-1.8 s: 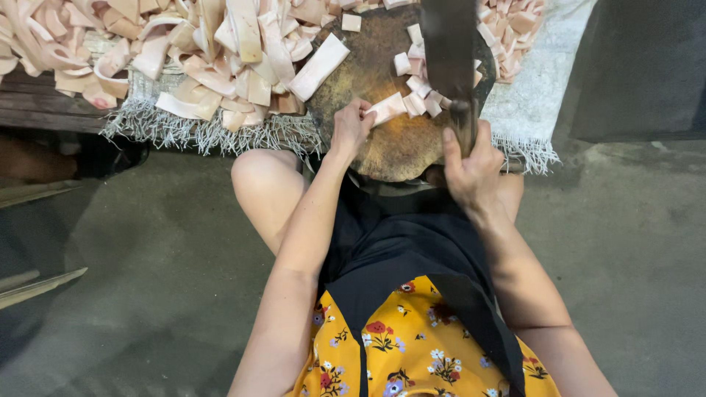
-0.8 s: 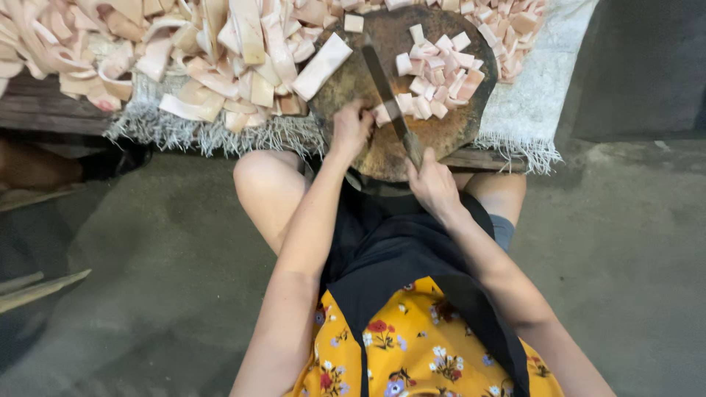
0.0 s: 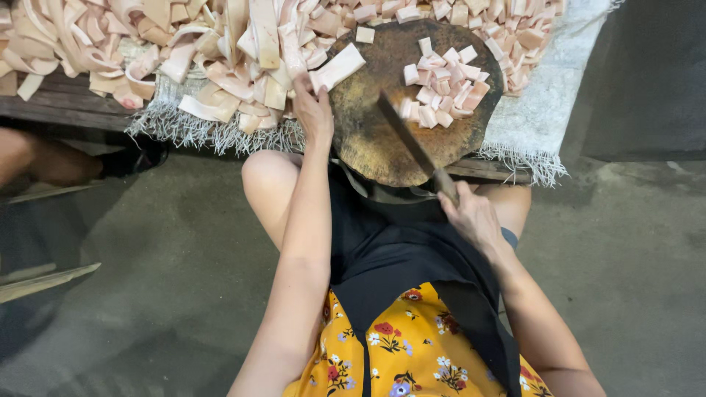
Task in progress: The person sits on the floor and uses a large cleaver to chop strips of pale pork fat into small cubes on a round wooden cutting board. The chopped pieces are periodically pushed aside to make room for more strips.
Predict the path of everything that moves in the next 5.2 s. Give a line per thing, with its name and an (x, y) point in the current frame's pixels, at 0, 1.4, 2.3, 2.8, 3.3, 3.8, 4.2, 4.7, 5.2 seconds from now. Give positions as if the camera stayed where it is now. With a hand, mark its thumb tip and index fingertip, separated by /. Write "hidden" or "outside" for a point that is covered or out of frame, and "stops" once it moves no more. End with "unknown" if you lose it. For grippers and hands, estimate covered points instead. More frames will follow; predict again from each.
large cleaver: (415, 146) (409, 102) (423, 105) (404, 106) (432, 77) (406, 109) (425, 99) (402, 115) (429, 99)
wide pork fat strip: (336, 68) (385, 122) (382, 122) (391, 117) (390, 117) (385, 125) (392, 121) (399, 122) (399, 122)
left hand: (323, 89)/(304, 76) (363, 126)/(359, 119) (369, 124)/(366, 115) (375, 122)/(372, 116) (379, 120)/(378, 112) (377, 118)/(373, 110) (384, 131)/(382, 114) (384, 127)/(377, 112) (338, 93)/(328, 84)
right hand: (441, 195)/(455, 192) (423, 151)/(441, 149) (438, 159)/(444, 162) (418, 155)/(434, 149) (444, 146)/(458, 141) (429, 164)/(439, 166) (438, 153)/(449, 153) (421, 162)/(439, 157) (453, 172)/(463, 166)

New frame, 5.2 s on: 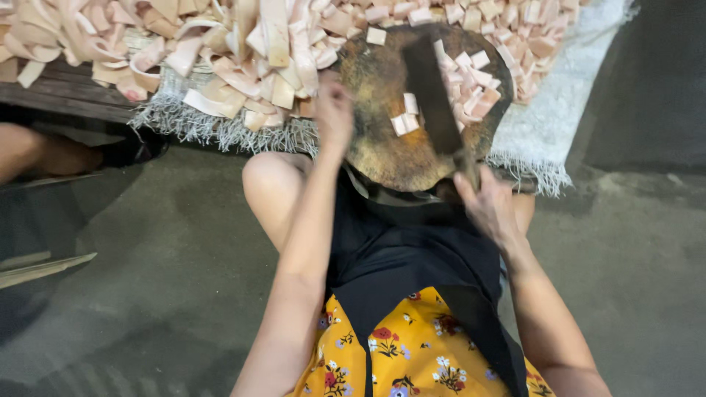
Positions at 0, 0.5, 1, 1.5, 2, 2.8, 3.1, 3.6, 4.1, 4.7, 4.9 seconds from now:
large cleaver: (437, 105) (444, 113) (443, 98) (470, 77) (440, 93) (443, 93) (463, 74) (431, 80) (410, 103) (406, 119) (426, 111)
pale pork fat strip: (275, 33) (267, 13) (392, 98) (394, 120) (394, 123) (389, 125) (395, 123) (395, 120) (393, 117) (396, 132) (394, 131)
left hand: (345, 95)/(335, 85) (277, 29)/(256, 28) (365, 94)/(378, 100) (367, 125)/(364, 121) (367, 128)/(364, 122) (371, 129)/(368, 125) (378, 127)/(373, 122) (378, 125)/(374, 121) (379, 124)/(375, 119) (385, 128)/(381, 122) (388, 128)/(384, 123)
right hand: (458, 180)/(468, 174) (461, 169)/(478, 170) (452, 158)/(468, 160) (464, 153)/(479, 149) (452, 150)/(464, 157) (453, 150)/(461, 156) (451, 149)/(466, 144) (444, 149)/(458, 143) (427, 165)/(443, 166) (421, 167)/(440, 165) (437, 163)/(440, 165)

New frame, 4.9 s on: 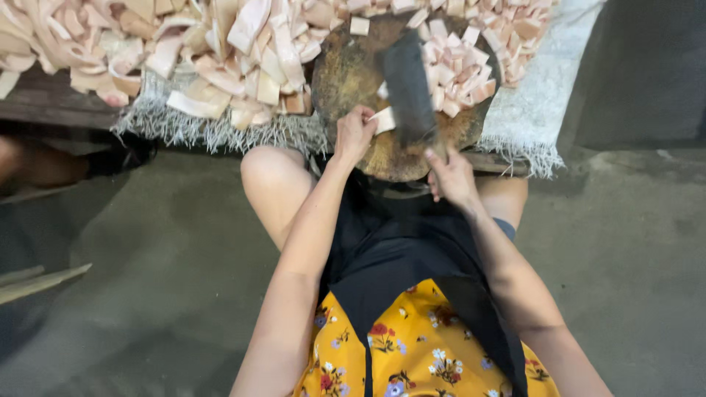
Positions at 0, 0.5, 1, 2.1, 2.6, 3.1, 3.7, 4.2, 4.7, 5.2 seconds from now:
large cleaver: (413, 97) (391, 97) (429, 57) (499, 73) outside outside (442, 88) (454, 86) (449, 51) (426, 79)
pinkish-white pork fat strip: (249, 23) (249, 23) (249, 23) (249, 23) (249, 23) (249, 23) outside (374, 44) (393, 100) (388, 104)
heap of pork fat cubes: (455, 68) (455, 68) (455, 68) (459, 45) outside hidden hidden hidden hidden hidden
left hand: (375, 117)/(371, 112) (370, 115)/(367, 110) (367, 106)/(365, 97) (447, 106)/(409, 47) outside outside (251, 26)/(223, 14) (345, 68)/(344, 53) (368, 107)/(360, 98) (368, 108)/(361, 101)
right hand: (427, 152)/(431, 153) (409, 151)/(426, 148) (437, 136)/(450, 123) (473, 143)/(484, 147) (462, 8)/(468, 13) (488, 55)/(499, 40) (446, 155)/(463, 157) (453, 150)/(463, 150) (457, 128)/(471, 124) (439, 138)/(454, 140)

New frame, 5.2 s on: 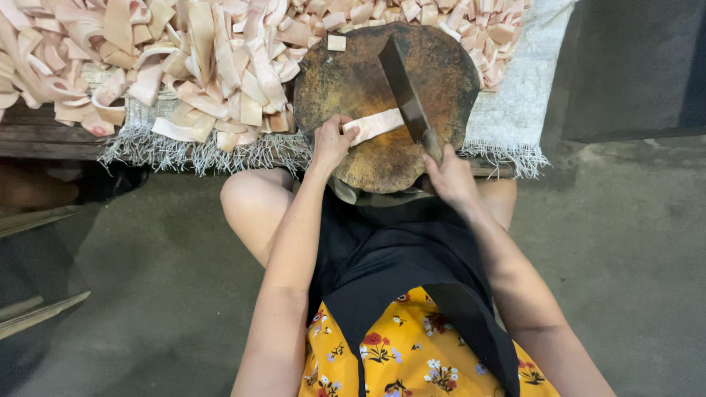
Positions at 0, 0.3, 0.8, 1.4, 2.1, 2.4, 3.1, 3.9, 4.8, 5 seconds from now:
large cleaver: (408, 99) (447, 66) (414, 95) (402, 94) (400, 100) (437, 76) (412, 79) (397, 106) (385, 102) (407, 76)
pinkish-white pork fat strip: (374, 126) (383, 118) (379, 120) (381, 116) (387, 117) (390, 119) (393, 114) (391, 123) (385, 122) (384, 126)
left hand: (355, 130)/(348, 123) (366, 124)/(359, 118) (366, 122)/(359, 116) (372, 122)/(364, 115) (379, 118)/(372, 112) (380, 120)/(375, 109) (382, 121)/(378, 114) (385, 138)/(377, 112) (380, 126)/(375, 110) (383, 130)/(378, 114)
right hand: (425, 156)/(441, 155) (447, 141)/(456, 139) (432, 152)/(439, 150) (421, 157)/(436, 155) (421, 160)/(436, 155) (446, 146)/(455, 143) (430, 146)/(439, 144) (413, 167)/(428, 155) (405, 159)/(422, 158) (420, 141)/(430, 145)

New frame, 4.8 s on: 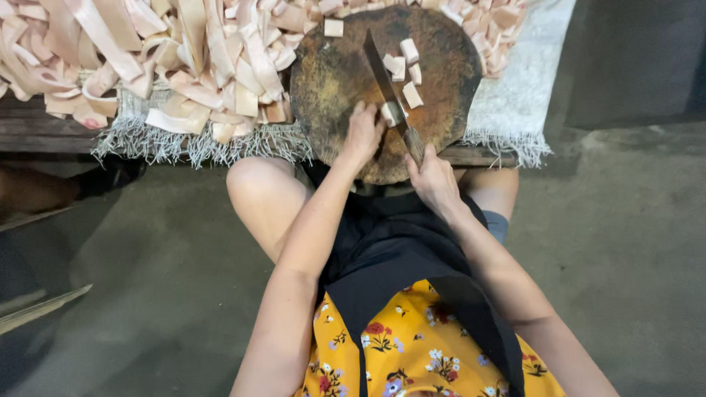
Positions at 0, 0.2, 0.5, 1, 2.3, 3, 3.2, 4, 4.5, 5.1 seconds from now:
large cleaver: (389, 94) (412, 66) (405, 93) (437, 94) (420, 88) (415, 94) (438, 65) (422, 68) (427, 72) (403, 116)
pale pork fat strip: hidden hidden hidden (272, 55) (387, 119) (385, 120) (391, 114) (390, 112) (402, 105) hidden
left hand: (384, 118)/(379, 102) (387, 122)/(383, 106) (325, 90)/(315, 70) (289, 61)/(277, 55) (369, 121)/(368, 116) (372, 121)/(371, 117) (375, 118)/(375, 112) (375, 117)/(374, 111) (381, 108)/(385, 95) (273, 80)/(249, 58)
right hand: (409, 152)/(427, 151) (425, 133)/(435, 137) (433, 166)/(445, 160) (450, 156)/(465, 156) (439, 147)/(451, 145) (432, 154)/(444, 153) (444, 143)/(457, 139) (429, 151)/(442, 144) (438, 155)/(446, 153) (434, 171)/(450, 169)

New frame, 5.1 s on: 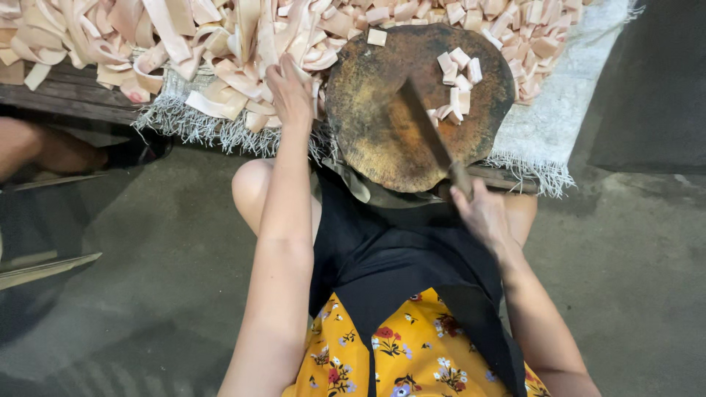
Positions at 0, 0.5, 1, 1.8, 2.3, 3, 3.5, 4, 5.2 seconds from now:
large cleaver: (430, 132) (463, 108) (469, 105) (445, 114) (494, 84) (495, 85) (461, 89) (433, 110) (448, 93)
long pork fat strip: hidden (282, 20) (421, 138) (408, 141) (406, 132) (413, 132) (408, 133) (411, 134) (415, 132)
left hand: (307, 82)/(288, 59) (265, 20)/(263, 19) (387, 161)/(401, 153) (371, 153)/(370, 138) (371, 138)/(368, 131) (384, 137)/(382, 129) (387, 137)/(385, 130) (393, 133)/(391, 125) (401, 134)/(399, 129)
right hand: (454, 190)/(470, 190) (469, 171)/(484, 170) (471, 170)/(485, 166) (454, 172)/(471, 170) (485, 158)/(500, 155) (483, 157)/(498, 156) (465, 156)/(479, 157) (443, 168)/(458, 164) (449, 170)/(463, 168)

